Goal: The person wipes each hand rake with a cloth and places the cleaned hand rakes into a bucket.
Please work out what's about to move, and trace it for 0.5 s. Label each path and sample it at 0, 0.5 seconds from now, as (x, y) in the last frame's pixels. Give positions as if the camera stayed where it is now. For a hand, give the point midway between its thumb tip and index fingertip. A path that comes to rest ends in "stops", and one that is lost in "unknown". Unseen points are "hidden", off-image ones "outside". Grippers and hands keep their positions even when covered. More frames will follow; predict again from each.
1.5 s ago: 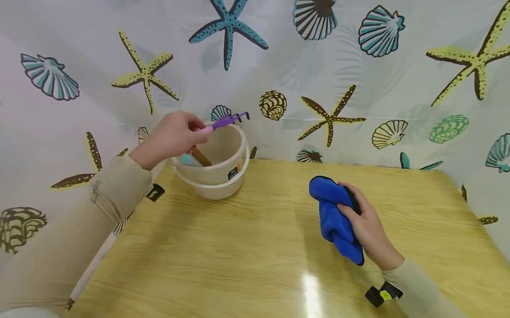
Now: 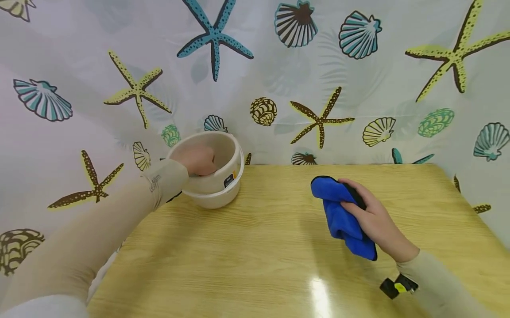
blue cloth with black trim: (343, 216) (324, 199)
left hand: (213, 167) (229, 158)
right hand: (335, 187) (320, 177)

